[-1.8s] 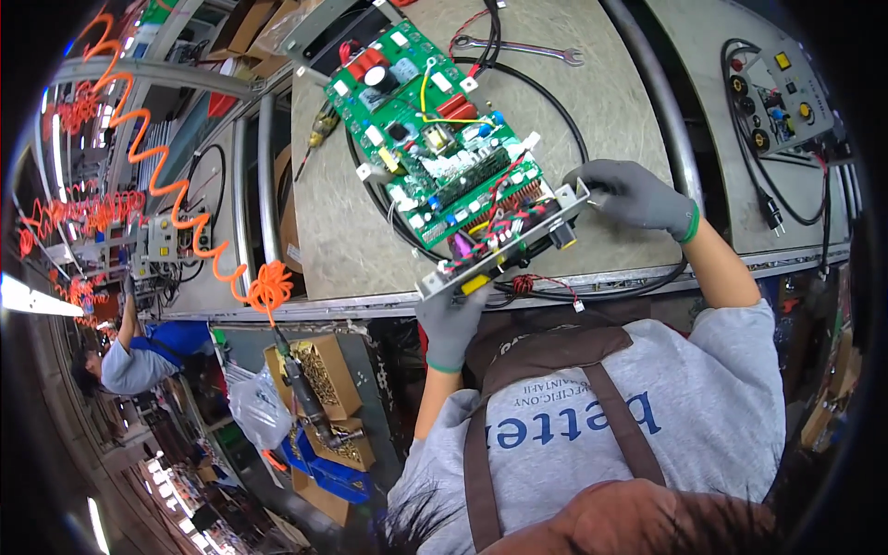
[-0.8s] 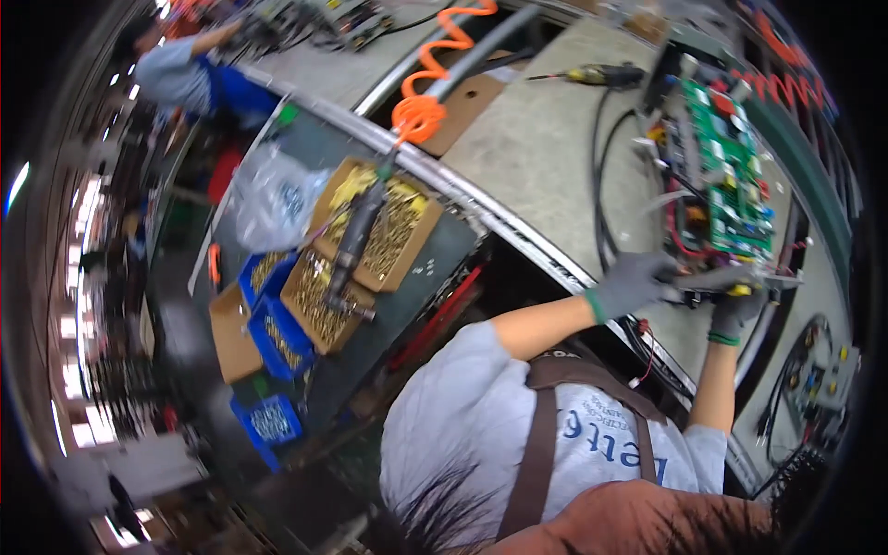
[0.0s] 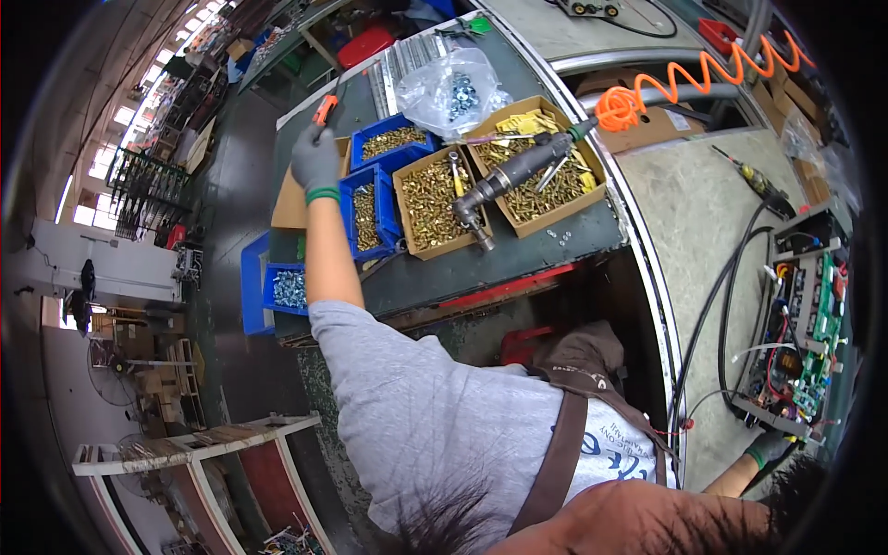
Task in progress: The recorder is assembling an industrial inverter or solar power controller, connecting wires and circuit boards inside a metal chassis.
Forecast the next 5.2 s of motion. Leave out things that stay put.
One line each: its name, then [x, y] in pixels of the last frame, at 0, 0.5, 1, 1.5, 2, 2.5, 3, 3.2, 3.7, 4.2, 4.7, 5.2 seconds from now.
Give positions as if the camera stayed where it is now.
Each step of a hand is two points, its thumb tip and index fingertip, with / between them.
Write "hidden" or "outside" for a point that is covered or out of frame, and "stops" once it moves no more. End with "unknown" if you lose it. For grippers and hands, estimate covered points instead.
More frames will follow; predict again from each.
open metal inverter chassis with green circuit board: [801, 326] [801, 353] [803, 338] [809, 332] [802, 338] [795, 344] [795, 350] [792, 350] [796, 337] [796, 330] stops
left hand: [325, 131]/[321, 126] [330, 187]/[326, 193] [303, 121]/[315, 125] [716, 401]/[719, 394] [723, 394]/[724, 383] [736, 392]/[741, 385] [745, 395]/[747, 389] [742, 400]/[740, 396] [743, 399]/[745, 396] [745, 401]/[745, 394] [748, 402]/[743, 398] [740, 396]/[741, 392]
right hand: [784, 425]/[787, 413] [785, 436]/[787, 426] [775, 478]/[770, 465] [766, 421]/[760, 409] [770, 423]/[758, 419] [769, 445]/[766, 418] [772, 446]/[770, 416] [765, 444]/[762, 414] [767, 434]/[772, 412] [757, 434]/[761, 414] [763, 430]/[766, 407] [774, 429]/[774, 403]

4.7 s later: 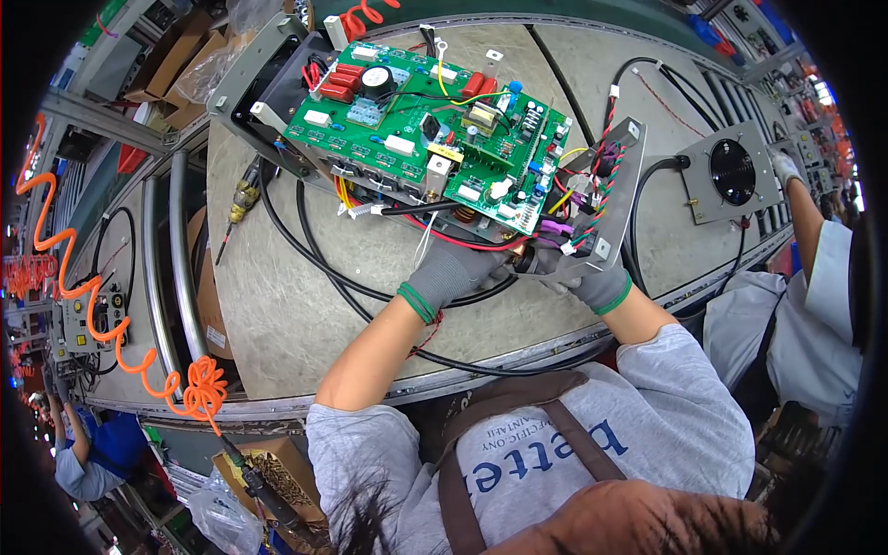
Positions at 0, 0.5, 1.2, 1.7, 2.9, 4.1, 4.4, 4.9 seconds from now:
left hand: [519, 245]/[514, 240] [509, 254]/[506, 239] [504, 248]/[508, 234] [504, 237]/[507, 222] [511, 239]/[506, 238] [515, 249]/[503, 242] [503, 239]/[499, 237] [511, 250]/[514, 229]
right hand: [566, 213]/[534, 215] [569, 217]/[528, 223] [554, 218]/[536, 240] [553, 211]/[537, 239] stops

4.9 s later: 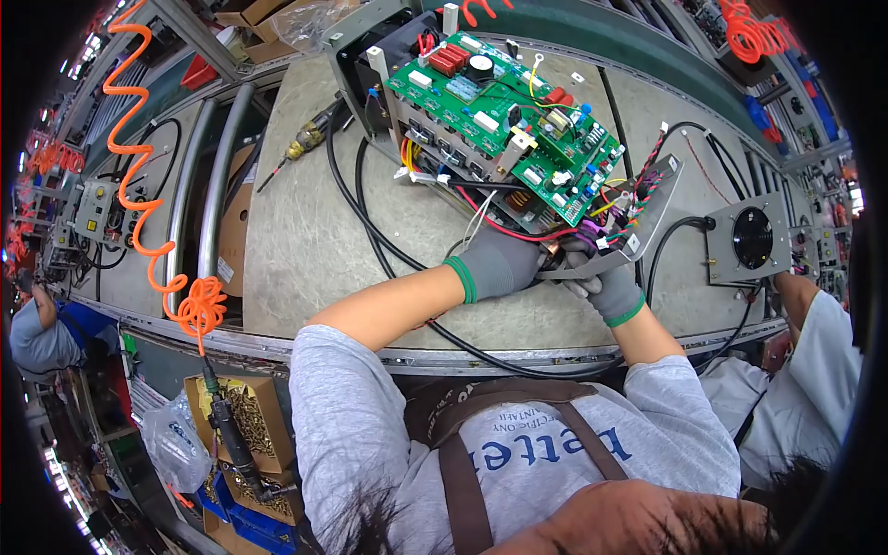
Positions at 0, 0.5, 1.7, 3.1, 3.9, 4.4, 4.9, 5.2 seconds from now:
open metal inverter chassis with green circuit board: [504, 133] [505, 135] [503, 136] [499, 137] [494, 133] [430, 217] [450, 197] [448, 205]
left hand: [540, 256]/[547, 239] [543, 253]/[539, 246] [539, 256]/[536, 248] [553, 252]/[554, 239] [494, 213]/[484, 198] [369, 282]/[364, 263] [188, 418]/[181, 411] [182, 444]/[172, 445]
right hand: [591, 229]/[575, 246] [589, 230]/[571, 246] [586, 234]/[562, 243] [573, 251]/[568, 236] [613, 186]/[602, 169] [517, 288]/[515, 275] [551, 277]/[542, 254] [586, 310]/[580, 314]

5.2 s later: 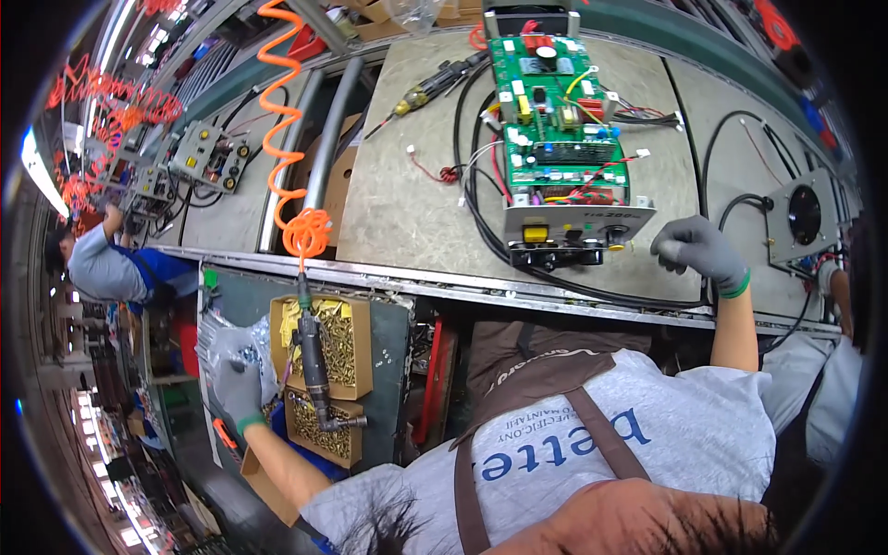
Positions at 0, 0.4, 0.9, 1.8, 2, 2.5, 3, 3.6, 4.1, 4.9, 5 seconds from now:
open metal inverter chassis with green circuit board: [558, 136] [558, 136] [562, 116] [545, 120] [542, 120] [534, 122] [532, 127] [532, 131] [529, 131] [543, 136] [543, 136]
left hand: [249, 365]/[238, 367] [545, 330]/[539, 321] [584, 282]/[577, 271] [570, 265]/[576, 244] [585, 270]/[577, 243] [588, 274]/[578, 246] [593, 272]/[587, 246] [590, 269]/[577, 237] [596, 267]/[584, 238] [580, 277]/[578, 258] [558, 286]/[558, 269]
right hand: [665, 250]/[661, 257] [592, 329]/[573, 307] [631, 252]/[621, 236] [595, 243]/[577, 234] [593, 247]/[579, 234] [592, 246]/[586, 240] [589, 243]/[583, 243] [587, 239]/[588, 241] [582, 242]/[587, 241] [623, 111]/[614, 98] [611, 81]/[607, 65]

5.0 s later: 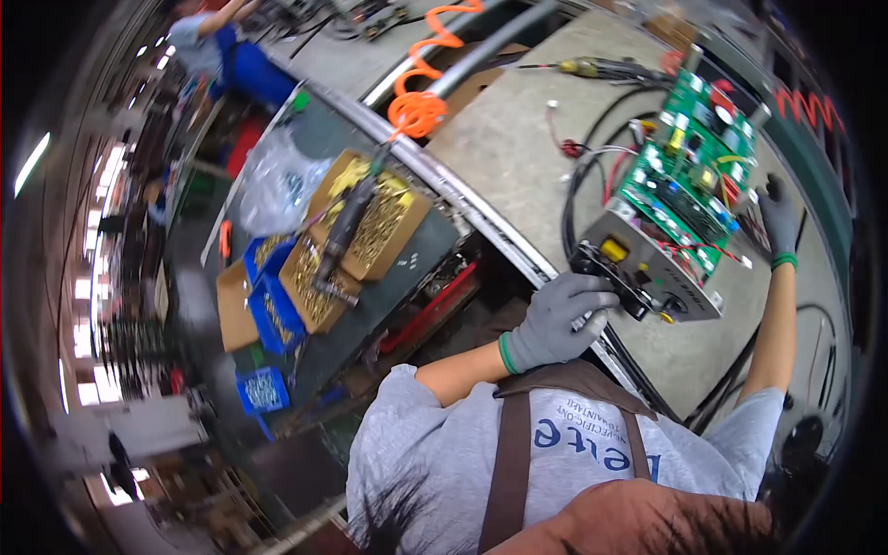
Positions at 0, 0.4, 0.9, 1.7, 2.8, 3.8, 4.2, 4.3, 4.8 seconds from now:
open metal inverter chassis with green circuit board: [680, 183] [680, 183] [680, 183] [696, 184] [698, 187] [715, 211] stops
silver combination wrench: hidden hidden [734, 419] [290, 300] [275, 291] [287, 306] [298, 291] [298, 289] [280, 272]
left hand: [603, 313]/[615, 300] [521, 283]/[526, 268] [625, 430]/[637, 370] [292, 314]/[282, 300] [304, 248]/[300, 242] [416, 244]/[409, 228] [308, 290]/[300, 277] [307, 288]/[304, 277] [305, 265]/[298, 261]
right hand: [758, 190]/[764, 176] [764, 194]/[767, 186] [731, 374]/[732, 342] [671, 298]/[670, 300] [672, 295]/[673, 285] [714, 313]/[711, 319] [716, 312]/[712, 315] [718, 312]/[714, 313] [721, 311]/[713, 323]

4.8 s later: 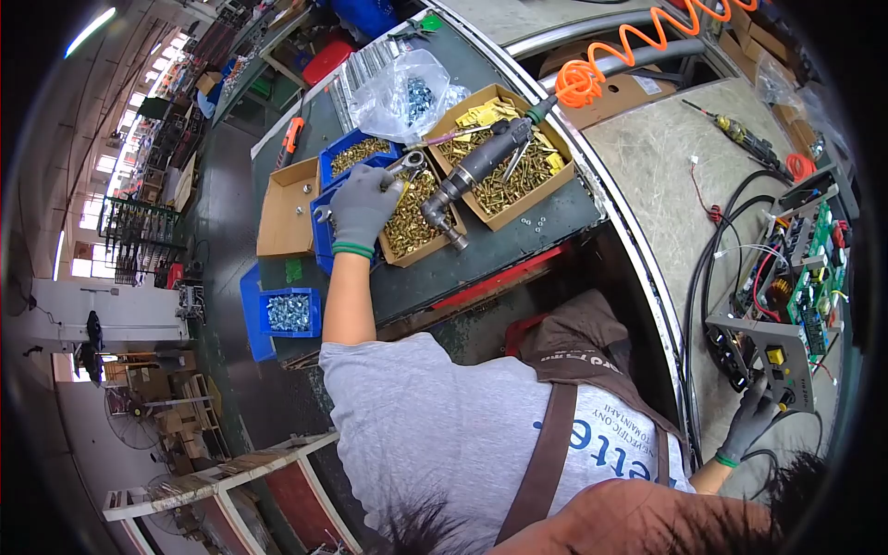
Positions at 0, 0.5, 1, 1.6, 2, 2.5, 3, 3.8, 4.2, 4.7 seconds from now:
open metal inverter chassis with green circuit board: [788, 289] [790, 289] [801, 300] [803, 298] [794, 279] [801, 287] [808, 294] [819, 299] stops
left hand: [400, 188]/[390, 181] [393, 197]/[389, 183] [557, 251]/[568, 240] [731, 329]/[719, 321] [715, 327]/[723, 313] [727, 333]/[732, 327] [718, 336]/[712, 321] [760, 358]/[755, 358] [772, 354]/[752, 366] [772, 373]/[749, 369]
right hand: [762, 380]/[751, 387] [764, 380]/[756, 380] [753, 388]/[749, 392] [759, 390]/[769, 378] [758, 389]/[775, 371] [752, 390]/[768, 378] [762, 393]/[772, 385] [782, 419]/[784, 415] [772, 378]/[757, 385] [763, 386]/[763, 380]

